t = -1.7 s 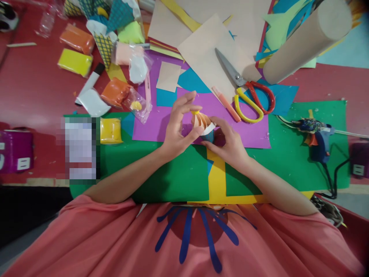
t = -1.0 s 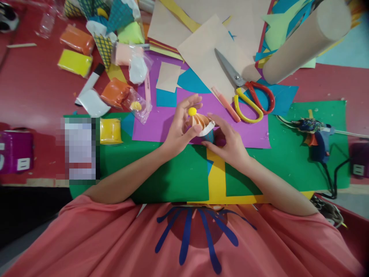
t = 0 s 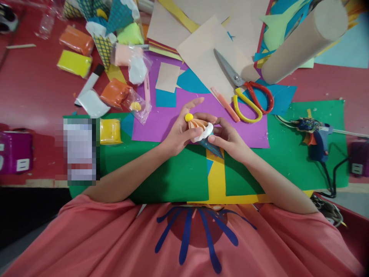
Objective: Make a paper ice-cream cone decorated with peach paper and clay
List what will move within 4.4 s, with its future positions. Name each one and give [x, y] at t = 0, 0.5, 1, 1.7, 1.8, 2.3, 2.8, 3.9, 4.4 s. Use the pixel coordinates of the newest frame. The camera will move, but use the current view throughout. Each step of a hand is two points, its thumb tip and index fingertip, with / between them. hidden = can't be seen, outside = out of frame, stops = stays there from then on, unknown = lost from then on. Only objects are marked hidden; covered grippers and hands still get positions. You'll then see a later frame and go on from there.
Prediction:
teal paper ice-cream cone with peach swirl, white clay rim and yellow ball: [204, 133] [205, 135] [205, 133] [205, 133] [205, 133] [207, 129] [209, 126] [210, 131] [211, 125]
left hand: [204, 130]/[205, 95] [208, 138]/[210, 101] [209, 137]/[209, 108] [210, 141]/[206, 108] [207, 137]/[206, 108] [199, 132]/[199, 104] [203, 125]/[205, 111] [192, 125]/[196, 116] [205, 125]/[202, 106]
right hand: [206, 137]/[207, 127] [205, 139]/[207, 128] [204, 140]/[205, 127] [200, 143]/[205, 128] [201, 142]/[205, 127] [201, 139]/[209, 121] [202, 138]/[210, 125] [213, 134]/[207, 141] [206, 133]/[206, 132]

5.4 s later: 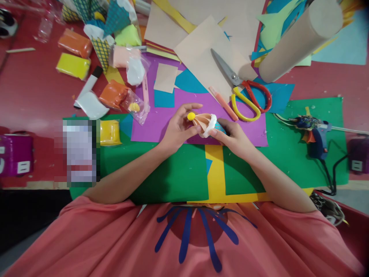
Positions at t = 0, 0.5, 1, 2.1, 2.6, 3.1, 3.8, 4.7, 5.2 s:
left hand: [204, 128]/[200, 107] [202, 126]/[197, 103] [200, 125]/[195, 102] [195, 115]/[196, 107] [204, 124]/[198, 116] [205, 125]/[197, 116] [204, 124]/[198, 116] [202, 122]/[196, 114] [196, 117]/[193, 111]
right hand: [205, 129]/[210, 133] [206, 127]/[210, 134] [206, 126]/[211, 134] [203, 135]/[207, 134] [205, 128]/[204, 138] [206, 128]/[210, 140] [206, 128]/[210, 139] [207, 127]/[210, 137] [206, 129]/[207, 136]

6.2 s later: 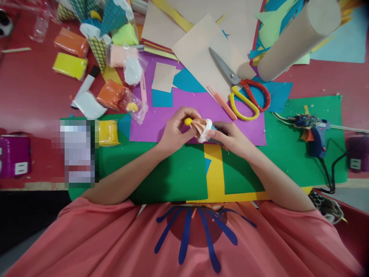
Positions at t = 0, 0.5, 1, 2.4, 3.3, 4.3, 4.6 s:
left hand: [200, 126]/[197, 120] [201, 127]/[197, 120] [201, 127]/[196, 119] [193, 116]/[192, 113] [199, 123]/[198, 126] stops
right hand: [203, 127]/[213, 137] [202, 129]/[213, 139] [202, 128]/[215, 138] [204, 131]/[205, 129] [201, 132]/[214, 140] stops

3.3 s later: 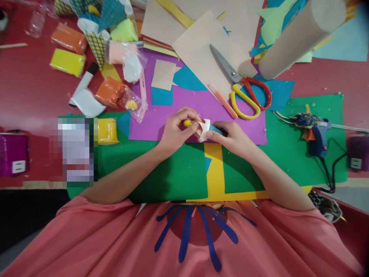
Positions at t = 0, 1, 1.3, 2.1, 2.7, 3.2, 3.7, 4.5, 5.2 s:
left hand: [199, 121]/[198, 125] [200, 122]/[199, 126] [200, 122]/[199, 126] [198, 120]/[198, 123] [199, 119]/[199, 121] [203, 126]/[202, 127] [202, 127]/[202, 127] [202, 125]/[201, 125] [195, 120]/[192, 113]
right hand: [202, 131]/[215, 138] [201, 130]/[214, 139] [201, 130]/[212, 138] [202, 130]/[211, 136] [206, 133]/[208, 129] [202, 129]/[213, 136] [203, 130]/[212, 136] [204, 131]/[211, 135] [205, 128]/[209, 131]

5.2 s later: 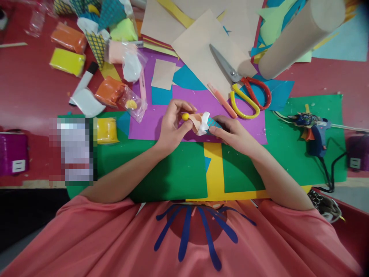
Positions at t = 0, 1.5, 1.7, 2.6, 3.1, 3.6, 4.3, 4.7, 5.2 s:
left hand: [195, 120]/[192, 112] [202, 124]/[199, 122] [202, 124]/[199, 122] [201, 121]/[197, 118] [198, 118]/[194, 115] [195, 115]/[192, 111] [204, 121]/[197, 123] stops
right hand: [205, 128]/[208, 130] [200, 130]/[214, 136] [201, 130]/[215, 136] [203, 129]/[216, 134] [208, 128]/[214, 133] [209, 129]/[210, 125] [203, 129]/[216, 135] stops

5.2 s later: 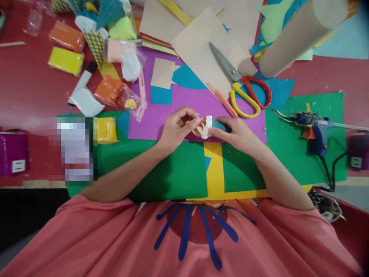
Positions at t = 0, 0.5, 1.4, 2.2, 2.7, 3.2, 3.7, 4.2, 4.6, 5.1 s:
teal paper ice-cream cone with peach swirl, white clay rim and yellow ball: [206, 127] [206, 126] [205, 108] [196, 119] [194, 122] [194, 122] [193, 120] [192, 120] [190, 118] [197, 113]
left hand: [203, 119]/[196, 122] [202, 117]/[194, 118] [184, 103]/[188, 92] [188, 100]/[201, 108] [190, 104]/[198, 109] [191, 105]/[197, 109] [188, 102]/[196, 107] [189, 101]/[194, 107] [186, 102]/[194, 103] [187, 98]/[200, 104]
right hand: [204, 129]/[216, 133] [205, 128]/[216, 133] [210, 114]/[206, 127] [209, 130]/[203, 112] [202, 138]/[194, 114] [201, 139]/[194, 117] [200, 140]/[194, 119] [201, 140]/[193, 122] [201, 139]/[194, 119] [213, 129]/[194, 124]

